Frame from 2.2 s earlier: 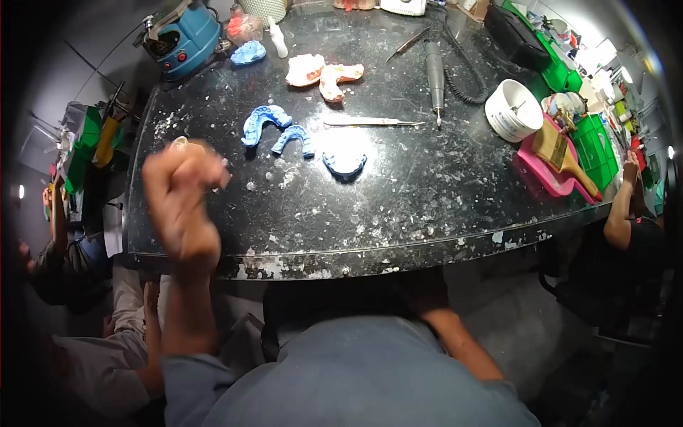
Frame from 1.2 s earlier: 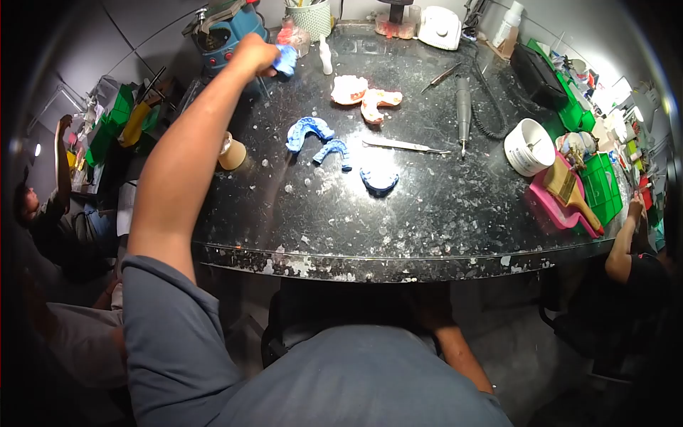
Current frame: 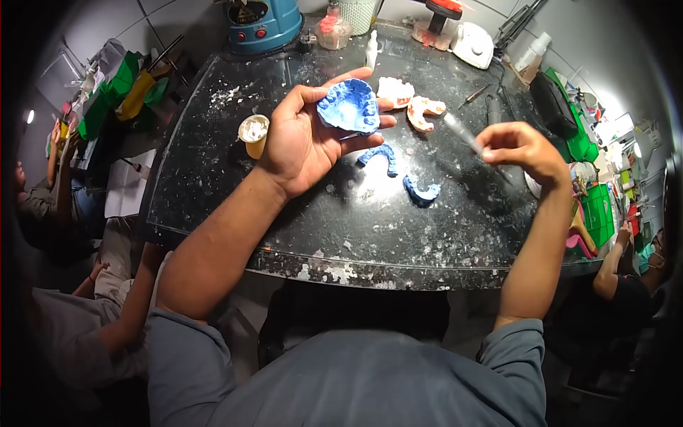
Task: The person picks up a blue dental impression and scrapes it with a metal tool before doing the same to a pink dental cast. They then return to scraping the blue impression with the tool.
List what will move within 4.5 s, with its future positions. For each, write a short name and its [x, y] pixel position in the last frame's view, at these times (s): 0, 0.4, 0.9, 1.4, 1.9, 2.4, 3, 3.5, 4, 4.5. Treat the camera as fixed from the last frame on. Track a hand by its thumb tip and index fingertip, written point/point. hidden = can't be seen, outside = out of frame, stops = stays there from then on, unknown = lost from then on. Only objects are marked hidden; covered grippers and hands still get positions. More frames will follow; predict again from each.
blue full-palate dental cast: [349, 107] [360, 126] [361, 130] [355, 123] [355, 128] [360, 135] [355, 137] [354, 141] [357, 128] [348, 118]
metal scalpel: [470, 139] [458, 134] [423, 160] [476, 154] [482, 123] [419, 173] [412, 177] [414, 181] [430, 170] [431, 168]
left hand: [322, 85]/[370, 74] [336, 98]/[389, 102] [335, 98]/[393, 104] [330, 101]/[379, 86] [333, 84]/[381, 101] [339, 92]/[388, 112] [339, 96]/[387, 112] [339, 99]/[379, 114] [340, 98]/[384, 101] [310, 87]/[365, 85]
right hand: [485, 157]/[480, 150] [451, 122]/[450, 101] [394, 156]/[399, 133] [441, 120]/[434, 100] [482, 105]/[456, 82] [384, 158]/[385, 143] [381, 163]/[384, 147] [380, 168]/[386, 156] [398, 150]/[403, 134] [404, 153]/[411, 136]

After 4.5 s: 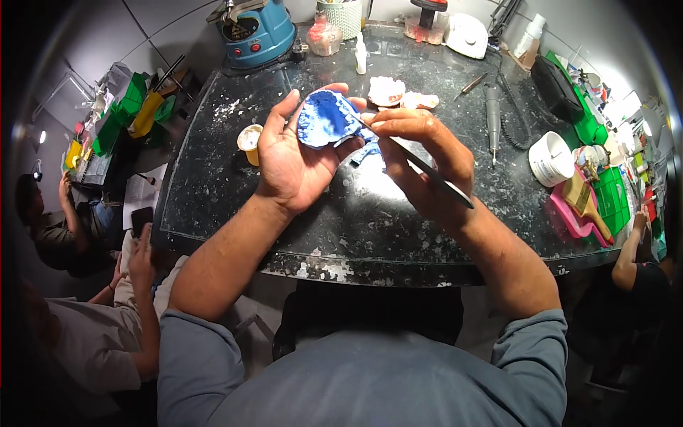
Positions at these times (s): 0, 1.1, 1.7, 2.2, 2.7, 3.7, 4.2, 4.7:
blue full-palate dental cast: [327, 118] [346, 125] [343, 125] [340, 127] [339, 127] [341, 130] [341, 129] [338, 125]
metal scalpel: [413, 159] [411, 155] [402, 155] [398, 162] [396, 155] [405, 163] [402, 152] [391, 158]
left hand: [290, 94]/[344, 86] [350, 154]/[359, 92] [350, 150]/[352, 94] [347, 146]/[351, 96] [343, 144]/[351, 96] [342, 152]/[359, 98] [336, 142]/[352, 96] [346, 143]/[351, 96]
right hand: [383, 146]/[381, 127] [380, 140]/[376, 121] [373, 146]/[369, 124] [371, 161]/[367, 136] [371, 148]/[366, 126] [377, 145]/[367, 126] [373, 137]/[373, 107] [365, 145]/[357, 123]

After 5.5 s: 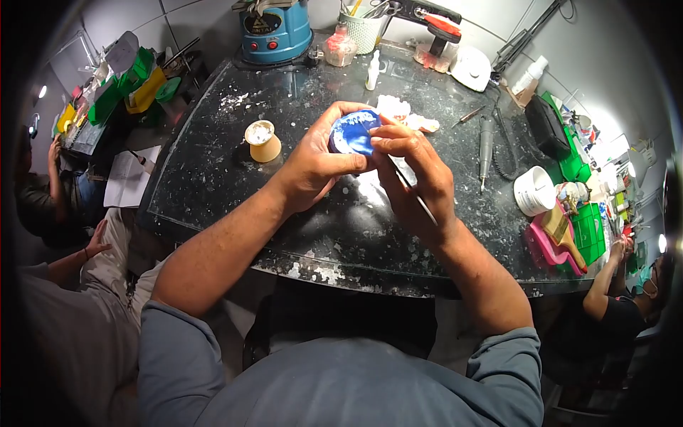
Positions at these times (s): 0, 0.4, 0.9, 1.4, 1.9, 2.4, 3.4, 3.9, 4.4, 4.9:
blue full-palate dental cast: [353, 133] [356, 135] [356, 135] [358, 136] [359, 136] [362, 136] [362, 137] [364, 137] [362, 136] [349, 114]
left hand: [368, 156]/[370, 110] [369, 158]/[372, 110] [368, 159]/[373, 110] [359, 156]/[372, 109] [358, 156]/[372, 110] [362, 158]/[375, 109] [364, 162]/[374, 110] [368, 156]/[376, 108] [363, 155]/[373, 109] [348, 143]/[359, 91]

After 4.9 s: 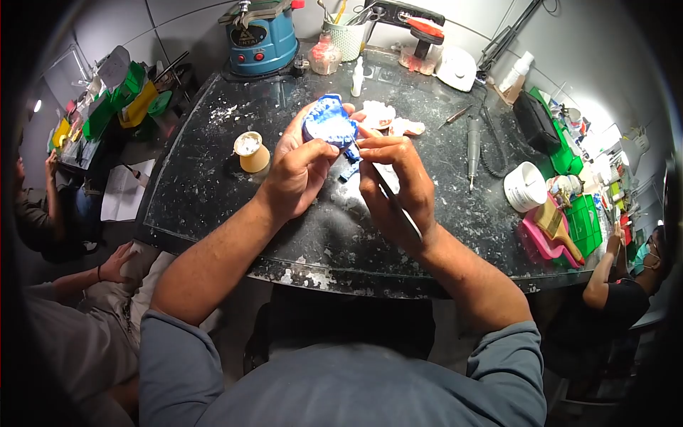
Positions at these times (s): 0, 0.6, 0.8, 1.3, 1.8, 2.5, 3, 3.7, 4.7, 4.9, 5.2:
blue full-palate dental cast: [330, 122] [327, 122] [328, 122] [322, 119] [220, 183] [197, 192] stops
metal scalpel: [387, 190] [373, 193] [372, 198] [451, 137] [440, 140] [443, 135] [407, 156] [403, 154] stops
large blue horseshoe dental cast: hidden hidden hidden [347, 152] [347, 152] [346, 144] [358, 122] stops
left hand: [331, 149]/[341, 99] [329, 143]/[339, 101] [329, 143]/[343, 105] [289, 114]/[329, 91] [206, 151]/[216, 157] [332, 148]/[334, 129] [347, 100]/[370, 106] [341, 106]/[374, 106] stops
right hand: [365, 167]/[368, 153] [360, 170]/[360, 156] [362, 171]/[361, 155] [433, 116]/[434, 106] [420, 115]/[413, 112] [430, 116]/[433, 110] [391, 138]/[396, 124] [387, 141]/[393, 129] stops

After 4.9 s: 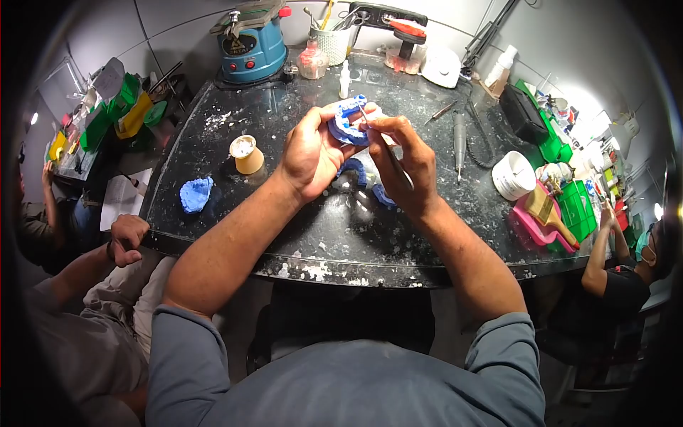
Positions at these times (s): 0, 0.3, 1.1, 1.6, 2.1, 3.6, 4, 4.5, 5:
metal scalpel: [386, 147] [386, 149] [386, 151] [376, 153] [375, 167] [383, 156] [430, 129] [425, 135] [416, 145]
large blue horseshoe dental cast: [348, 120] [347, 120] [347, 122] [336, 116] [326, 121] [320, 139] hidden hidden hidden
thin blue horseshoe dental cast: [354, 168] [354, 168] [354, 168] [354, 168] [354, 168] [354, 155] [392, 117] [383, 128] [368, 130]
left hand: [330, 103]/[363, 100] [328, 105]/[362, 102] [329, 104]/[361, 101] [311, 94]/[330, 87] [318, 109]/[322, 100] [316, 129]/[319, 123] [370, 123]/[380, 135] [365, 121]/[368, 102] [360, 120]/[366, 110]
right hand: [373, 139]/[374, 126] [373, 138]/[375, 124] [373, 143]/[375, 129] [363, 147]/[365, 126] [361, 153]/[365, 139] [361, 151]/[368, 148] [402, 111]/[400, 105] [394, 116]/[393, 127] [382, 123]/[383, 141]

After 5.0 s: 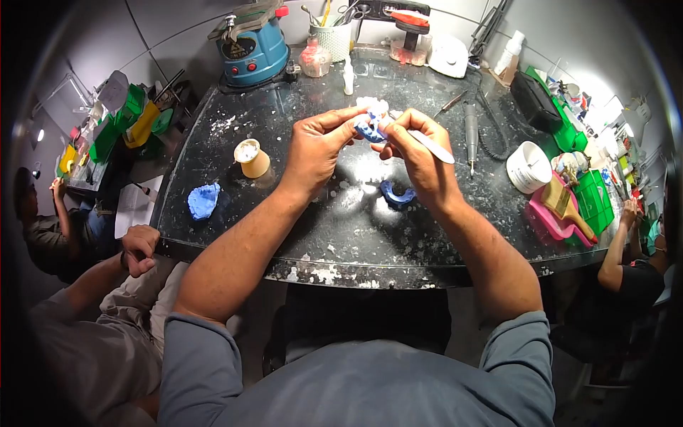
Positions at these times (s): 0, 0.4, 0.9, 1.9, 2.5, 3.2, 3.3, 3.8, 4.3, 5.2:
metal scalpel: [423, 140] [422, 138] [423, 138] [423, 139] [423, 136] [444, 117] [438, 120] stops
large blue horseshoe dental cast: hidden hidden hidden hidden hidden [324, 141] [324, 141] [324, 141] [324, 141] [192, 129]
thin blue horseshoe dental cast: [370, 127] [370, 124] [371, 125] [371, 127] [371, 127] [192, 133] [176, 165] [194, 167] [351, 202] [370, 186]
left hand: [362, 117]/[369, 106] [359, 113]/[368, 103] [364, 119]/[370, 101] [363, 117]/[371, 103] [362, 116]/[367, 102] [165, 141]/[162, 134] [159, 166]/[157, 163] [179, 163]/[182, 162] [340, 185]/[336, 184] [192, 124]/[199, 115]
right hand: [386, 119]/[388, 138] [387, 117]/[389, 132] [386, 119]/[388, 131] [385, 120]/[387, 132] [385, 119]/[388, 129] [423, 104]/[423, 100] [416, 109]/[417, 103] [412, 112]/[411, 106] stops

